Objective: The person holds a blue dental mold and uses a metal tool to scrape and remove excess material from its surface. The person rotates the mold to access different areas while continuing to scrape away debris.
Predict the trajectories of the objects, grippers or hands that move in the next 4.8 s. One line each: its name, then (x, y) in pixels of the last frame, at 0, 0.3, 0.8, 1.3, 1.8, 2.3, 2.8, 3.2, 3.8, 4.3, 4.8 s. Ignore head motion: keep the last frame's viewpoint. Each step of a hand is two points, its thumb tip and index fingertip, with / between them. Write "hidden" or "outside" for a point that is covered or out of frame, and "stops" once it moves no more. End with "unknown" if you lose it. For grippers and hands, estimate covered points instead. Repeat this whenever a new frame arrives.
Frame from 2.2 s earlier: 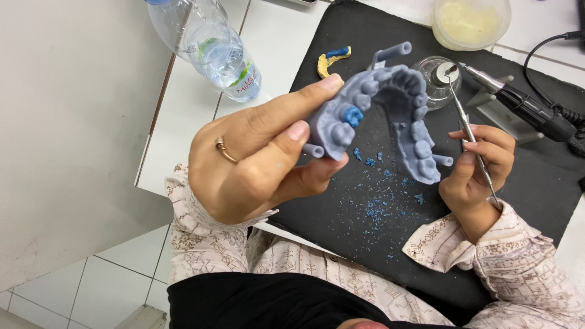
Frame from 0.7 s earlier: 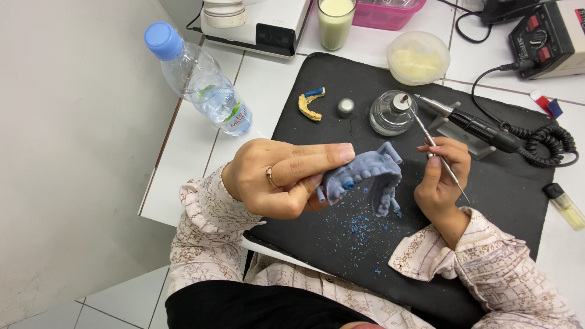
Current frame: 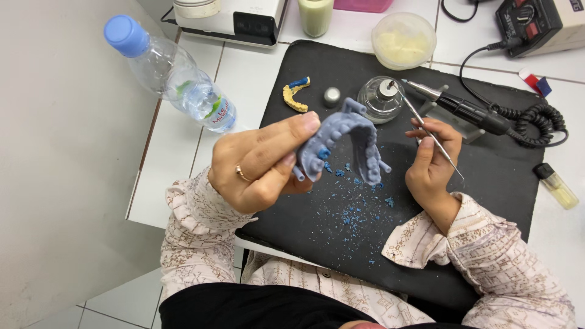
blue dental arch mold: (347, 130) (353, 158) (350, 173) (344, 177) (344, 190) (347, 193) (356, 196) (351, 185) (361, 190) (358, 197) (369, 210)
metal dental probe with hooked tips: (429, 133) (429, 130) (424, 127) (420, 129) (421, 130) (424, 125) (425, 121) (426, 127) (425, 128) (425, 130) (512, 189)
left hand: (319, 151)/(289, 153) (325, 179)/(280, 179) (308, 171)/(271, 190) (314, 187)/(276, 189) (313, 201)/(272, 192) (312, 195)/(277, 198) (306, 196)/(300, 221) (315, 195)/(311, 215) (320, 180)/(289, 205) (324, 205)/(287, 188) (342, 197)/(334, 165)
right hand: (428, 137)/(431, 123) (428, 131)/(432, 117) (423, 125)/(427, 110) (420, 127)/(423, 113) (423, 129)/(424, 115) (426, 124)/(428, 109) (428, 122)/(429, 107) (428, 126)/(430, 112) (426, 125)/(428, 112) (424, 133)/(427, 120) (545, 227)/(531, 199)

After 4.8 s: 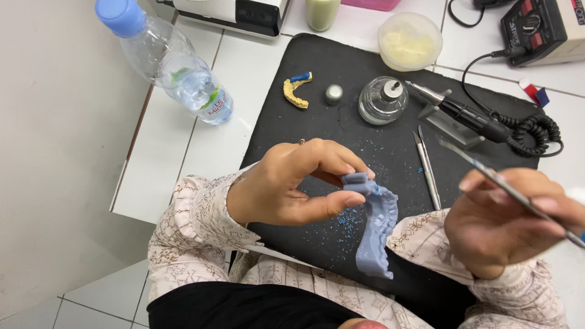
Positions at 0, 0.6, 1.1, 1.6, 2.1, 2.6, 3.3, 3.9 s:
blue dental arch mold: (378, 219) (385, 224) (383, 227) (385, 230) (408, 193) (412, 190) (411, 217) (413, 217)
metal dental probe with hooked tips: (516, 195) (484, 262) (479, 265) (481, 264) (457, 259) (447, 262) (480, 259) (495, 263)
left hand: (350, 205)/(343, 172) (357, 209)/(347, 179) (357, 214)/(344, 181) (359, 216)/(347, 186) (366, 220)/(347, 196) (374, 218)/(351, 202) (382, 221)/(371, 197) (383, 223)/(368, 201)
right hand: (548, 234)/(535, 205) (537, 296)/(504, 269) (528, 293)/(493, 265) (528, 292)/(495, 263) (498, 318)/(495, 281) (474, 309)/(476, 290) (525, 313)/(508, 280) (522, 296)/(515, 268)

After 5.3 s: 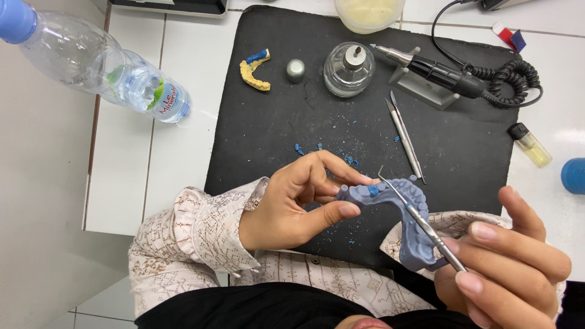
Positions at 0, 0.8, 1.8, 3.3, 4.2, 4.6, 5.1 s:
blue dental arch mold: (408, 201) (385, 147) (389, 158) (394, 164) (394, 165) (385, 161) (307, 164)
metal dental probe with hooked tips: (443, 249) (408, 222) (400, 226) (405, 232) (404, 234) (540, 237) (423, 83)
left hand: (351, 210)/(327, 197) (336, 170)/(319, 173) (335, 182)/(319, 183) (336, 186)/(317, 188) (336, 188)/(318, 189) (333, 164)/(326, 158) (286, 137)/(290, 128)
right hand: (475, 296)/(467, 270) (412, 234)/(425, 223) (405, 263)/(412, 235) (406, 256)/(415, 242) (404, 257)/(414, 246) (550, 279)/(567, 266) (423, 81)/(418, 74)

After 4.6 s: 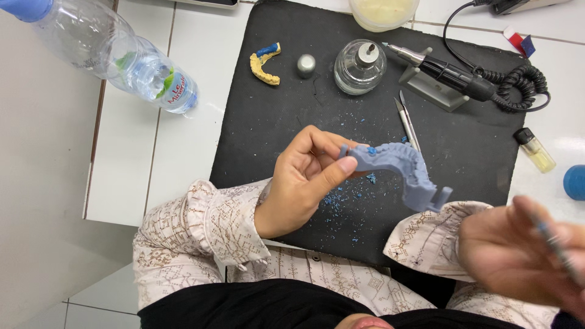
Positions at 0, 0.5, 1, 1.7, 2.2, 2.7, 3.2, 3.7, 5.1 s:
blue dental arch mold: (400, 163) (316, 161) (323, 167) (310, 197) (293, 205) (294, 208) (295, 192) (298, 191) (306, 203)
metal dental probe with hooked tips: (554, 245) (439, 84) (423, 80) (420, 79) (421, 84) (425, 86) (425, 88) (426, 86) (406, 216)
left hand: (347, 164)/(339, 157) (296, 134)/(300, 125) (313, 148)/(318, 137) (305, 165)/(316, 148) (303, 171)/(323, 160) (303, 176)/(322, 163) (296, 161)/(315, 144) (294, 158)/(306, 142) (304, 183)/(303, 156)
right hand: (562, 287)/(581, 276) (439, 82)/(434, 76) (417, 67)/(415, 53) (419, 69)/(415, 60) (424, 78)/(423, 62) (428, 82)/(427, 64) (429, 82)/(427, 68) (431, 85)/(430, 68) (422, 229)/(420, 211)

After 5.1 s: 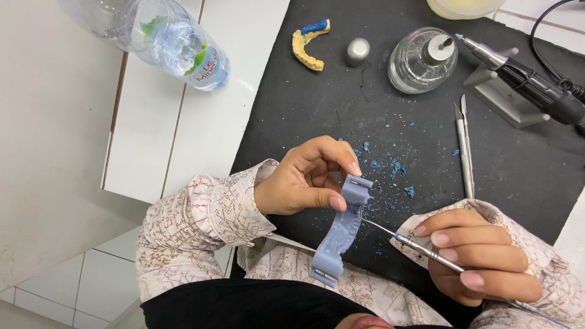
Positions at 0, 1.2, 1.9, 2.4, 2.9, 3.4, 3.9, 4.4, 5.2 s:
left hand: (342, 205)/(347, 175) (343, 210)/(349, 179) (342, 211)/(349, 180) (343, 212)/(350, 180) (342, 211)/(349, 180) (340, 213)/(352, 182) (340, 214)/(352, 185) stops
right hand: (476, 294)/(475, 267) (473, 279)/(475, 267) (471, 280)/(476, 270) (474, 283)/(476, 270) (472, 288)/(477, 274) (474, 295)/(477, 277) (471, 290)/(475, 275) (469, 292)/(476, 277) (475, 288)/(477, 275)

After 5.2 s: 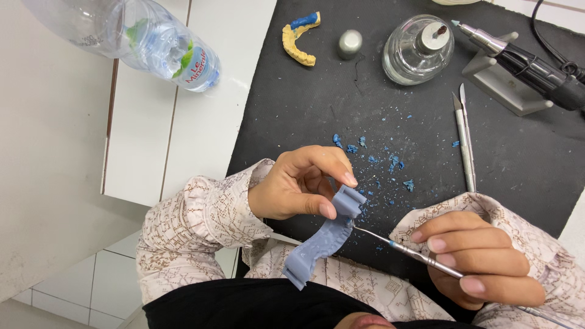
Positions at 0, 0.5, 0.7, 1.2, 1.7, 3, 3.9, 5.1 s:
blue dental arch mold: (330, 238) (330, 239) (330, 238) (322, 233) (321, 227) (364, 179) (363, 160) (367, 145)
metal dental probe with hooked tips: (453, 273) (453, 274) (455, 273) (461, 272) (466, 269) (488, 137) (492, 110) (491, 104)
left hand: (329, 215)/(342, 185) (328, 217)/(340, 186) (328, 216)/(340, 188) (328, 203)/(344, 178) (332, 192)/(350, 174) (328, 187)/(318, 161) (332, 184)/(311, 165) (339, 175)/(321, 174)
right hand: (472, 285)/(474, 271) (473, 286)/(474, 271) (474, 291)/(476, 273) (488, 295)/(488, 273) (492, 305)/(486, 269) (483, 136)/(495, 116) (492, 107)/(502, 88) (492, 97)/(500, 77)

